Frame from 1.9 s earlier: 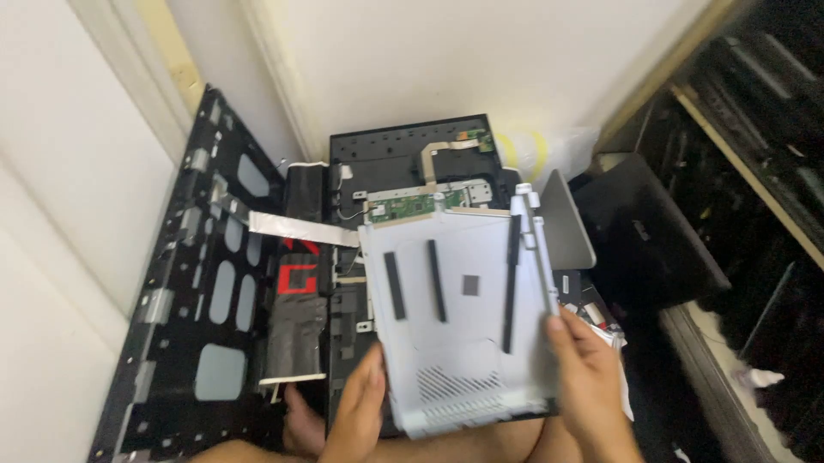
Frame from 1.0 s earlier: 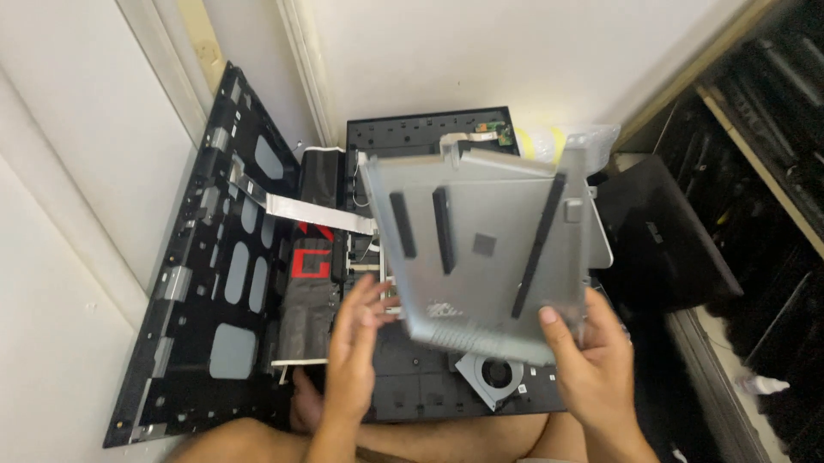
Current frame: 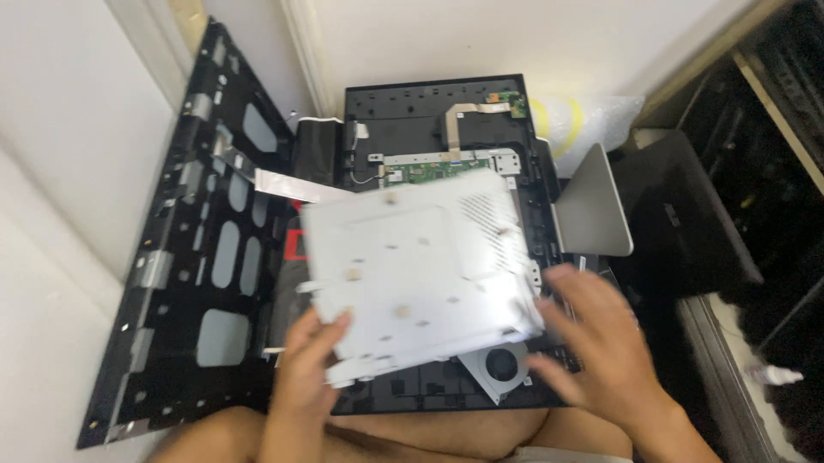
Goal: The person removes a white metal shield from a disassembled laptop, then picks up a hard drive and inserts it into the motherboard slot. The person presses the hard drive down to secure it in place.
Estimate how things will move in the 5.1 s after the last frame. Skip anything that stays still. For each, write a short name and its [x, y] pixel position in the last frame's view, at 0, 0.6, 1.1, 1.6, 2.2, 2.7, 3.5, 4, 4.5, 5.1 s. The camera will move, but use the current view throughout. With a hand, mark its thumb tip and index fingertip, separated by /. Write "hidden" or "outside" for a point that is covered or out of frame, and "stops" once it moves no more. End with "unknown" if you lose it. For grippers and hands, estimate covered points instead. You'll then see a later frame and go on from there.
white metal shield plate: [418, 273] [384, 219] [443, 190] [448, 207] [442, 214] stops
left hand: [348, 319]/[350, 291] [380, 309]/[363, 279] [353, 300]/[352, 266] [388, 231]/[381, 218] [387, 236]/[381, 223] stops
right hand: [527, 359]/[538, 301] [508, 281]/[499, 254] [519, 190]/[513, 169] [496, 191]/[506, 182] [490, 205]/[508, 194] [496, 204]/[510, 192] [491, 208]/[505, 195] stops

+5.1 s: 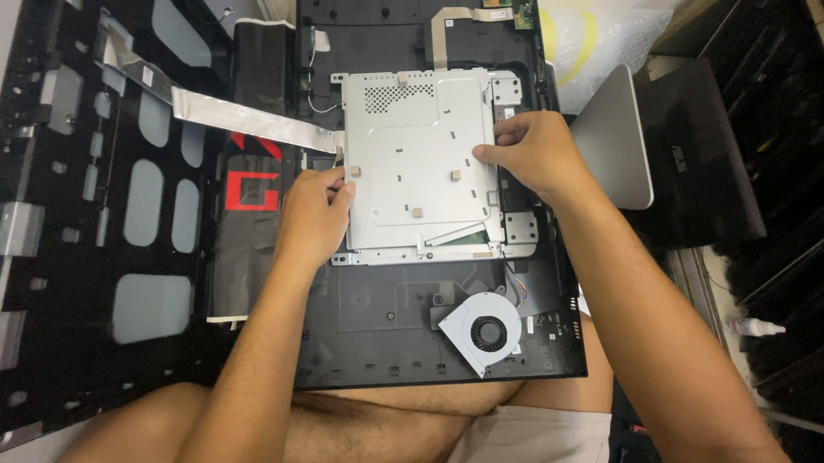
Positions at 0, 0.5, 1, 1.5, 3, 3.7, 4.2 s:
left hand: [349, 186]/[344, 172] [349, 188]/[347, 172] [352, 186]/[347, 172] [350, 186]/[351, 180] [309, 209]/[329, 172] [314, 219]/[355, 180] [306, 219]/[344, 189]
right hand: [483, 153]/[502, 133] [482, 152]/[503, 132] [484, 150]/[504, 134] [478, 154]/[498, 136] [481, 157]/[499, 139] [479, 152]/[495, 139] [472, 167]/[493, 141]

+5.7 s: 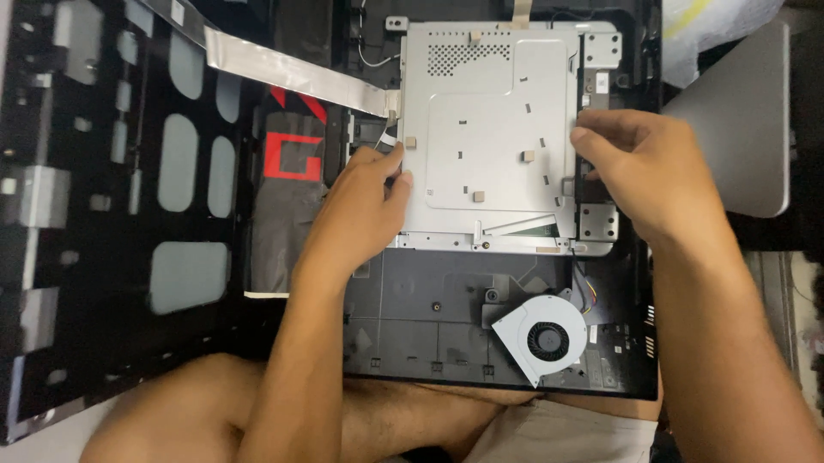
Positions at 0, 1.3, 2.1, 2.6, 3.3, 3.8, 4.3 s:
white metal shield plate: [487, 132] [510, 134] outside [743, 385] [700, 362] stops
dark grey 2.5-inch hard drive: hidden hidden [652, 205] [652, 205] [652, 205] [706, 241] outside
left hand: [403, 175]/[402, 143] [416, 173]/[407, 140] [360, 186]/[342, 116] [297, 155]/[312, 131] [305, 152]/[295, 96] [332, 161]/[318, 107] [439, 233]/[465, 231]
right hand: [579, 133]/[576, 122] [595, 132]/[622, 100] outside [777, 409]/[786, 410] [718, 298]/[741, 300] [633, 207]/[650, 219] [755, 365]/outside

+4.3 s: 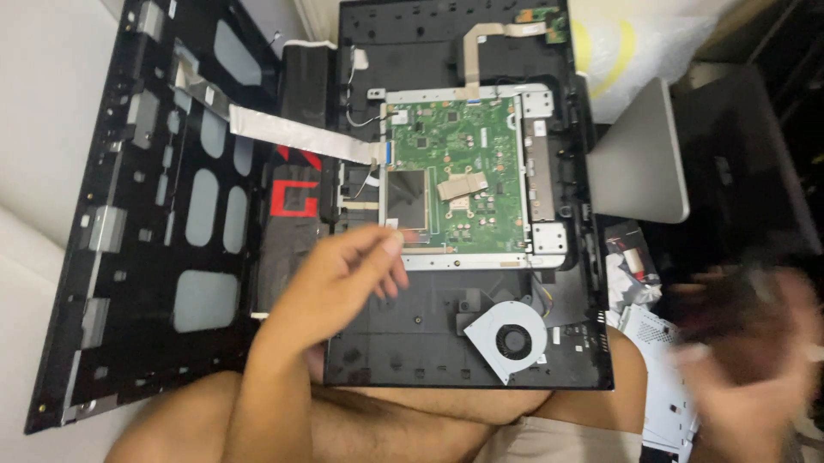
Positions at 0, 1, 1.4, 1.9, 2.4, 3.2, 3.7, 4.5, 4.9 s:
dark grey 2.5-inch hard drive: [727, 309] [420, 314] [412, 299] [412, 289] [403, 282] [407, 281] [400, 291] stops
left hand: [396, 245]/[421, 246] [412, 327]/[414, 312] [413, 308]/[420, 296] [418, 299]/[423, 288] [394, 329]/[395, 258] [398, 326]/[399, 262] [373, 310]/[379, 275] [368, 310]/[367, 308] [375, 299]/[376, 292]
right hand: [676, 348]/[780, 272] [459, 327]/[462, 323] [415, 348]/[425, 283] [423, 334]/[425, 267] [413, 325]/[419, 264] [425, 327]/[420, 262] [421, 342]/[415, 269] [411, 348]/[412, 274] [414, 344]/[420, 271]

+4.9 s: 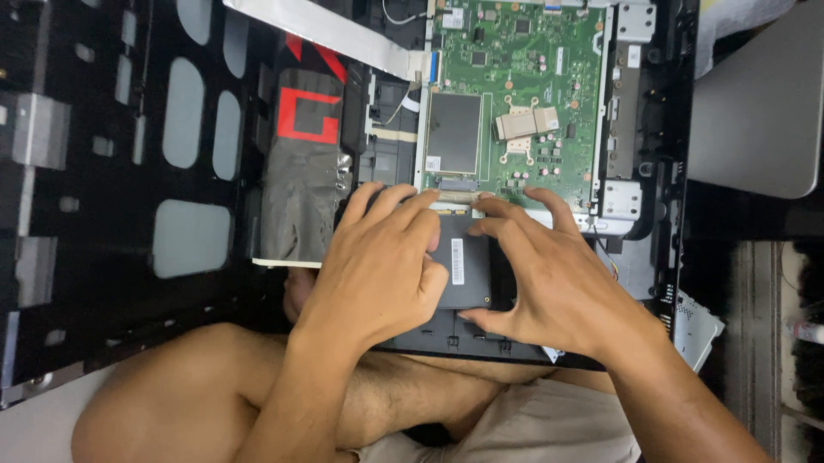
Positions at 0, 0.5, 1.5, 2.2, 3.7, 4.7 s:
dark grey 2.5-inch hard drive: [456, 260] [452, 250] [458, 239] [457, 239] [458, 238] [466, 237]
left hand: [420, 262]/[421, 252] [443, 335]/[427, 224] [443, 305]/[434, 188] [441, 300]/[437, 183] [398, 246]/[415, 200] [400, 248]/[418, 196]
right hand: [460, 318]/[479, 232] [458, 309]/[481, 228] [465, 303]/[479, 208] [462, 298]/[478, 206] [469, 294]/[485, 206] [471, 298]/[489, 202]

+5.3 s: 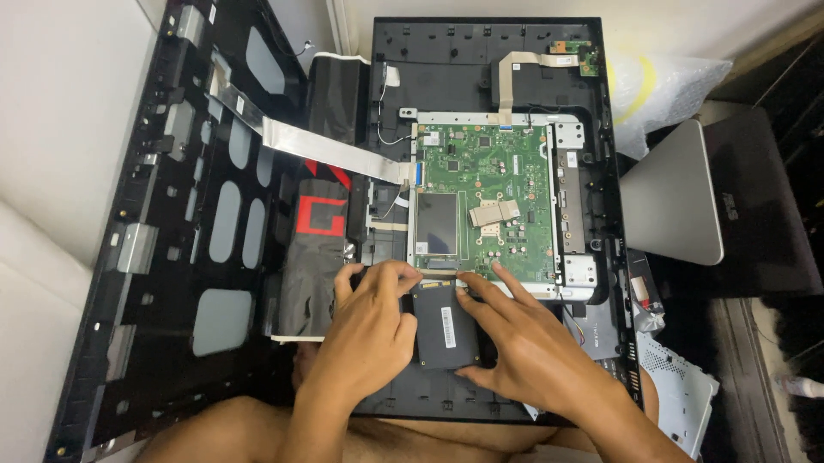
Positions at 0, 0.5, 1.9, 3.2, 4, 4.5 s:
left hand: [394, 314]/[412, 287] [395, 309]/[407, 282] [426, 373]/[421, 281] [425, 365]/[421, 275] [427, 365]/[422, 281] [427, 364]/[427, 270]
right hand: [459, 374]/[459, 291] [454, 366]/[459, 287] [450, 360]/[459, 283] stops

